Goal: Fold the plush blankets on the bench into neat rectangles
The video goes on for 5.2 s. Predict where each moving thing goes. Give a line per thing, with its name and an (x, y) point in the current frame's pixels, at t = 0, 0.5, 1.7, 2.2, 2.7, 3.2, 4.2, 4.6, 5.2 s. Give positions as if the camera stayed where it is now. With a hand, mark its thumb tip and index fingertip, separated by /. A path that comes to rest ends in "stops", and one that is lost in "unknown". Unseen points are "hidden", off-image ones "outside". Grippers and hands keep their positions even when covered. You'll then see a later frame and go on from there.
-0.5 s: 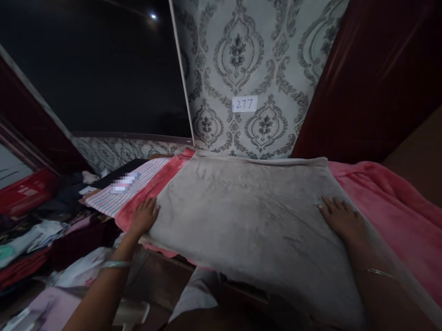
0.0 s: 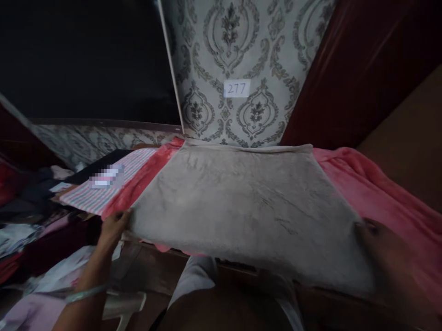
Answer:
gray plush blanket: (236, 202) (241, 204) (234, 203) (244, 194) stops
left hand: (132, 211)/(132, 216) (126, 214)/(125, 218) (148, 202)/(145, 192) (220, 177)/(218, 168) (218, 179)/(217, 171) (217, 178)/(216, 170) stops
right hand: (358, 220)/(362, 220) (376, 233)/(376, 234) (282, 197)/(283, 189) (283, 194)/(283, 185) (241, 205)/(241, 190) (273, 175)/(276, 167) (283, 163)/(287, 157) (247, 176)/(247, 167) (300, 182)/(302, 175)

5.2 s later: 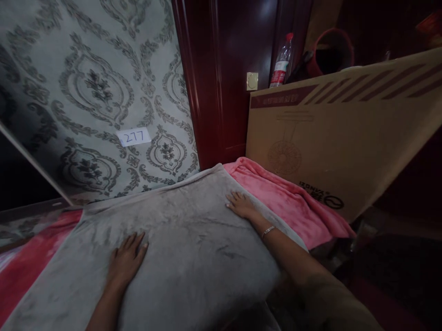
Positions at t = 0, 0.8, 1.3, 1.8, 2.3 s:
left hand: (142, 244)/(142, 233) (173, 230)/(171, 219) (244, 245)/(244, 227) (254, 219)/(253, 206) (287, 269)/(293, 242)
right hand: (226, 204)/(226, 195) (263, 215)/(261, 207) (267, 212)/(262, 204) (281, 199)/(270, 195) (291, 199)/(273, 196)

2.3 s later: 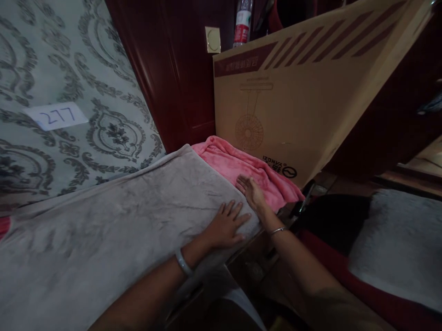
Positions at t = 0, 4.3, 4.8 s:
gray plush blanket: (124, 239) (144, 228) (148, 226)
left hand: (244, 239)/(250, 216) (13, 243)/(12, 248) (11, 243)/(11, 244)

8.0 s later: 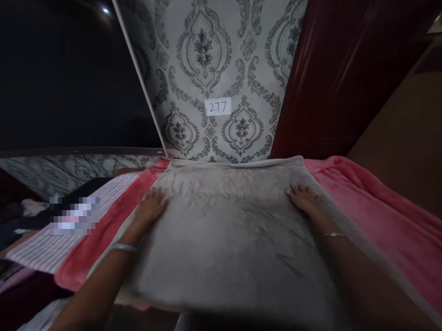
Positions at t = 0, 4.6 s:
left hand: (199, 195)/(191, 186) (161, 174)/(157, 177)
right hand: (285, 189)/(286, 185) (304, 172)/(308, 173)

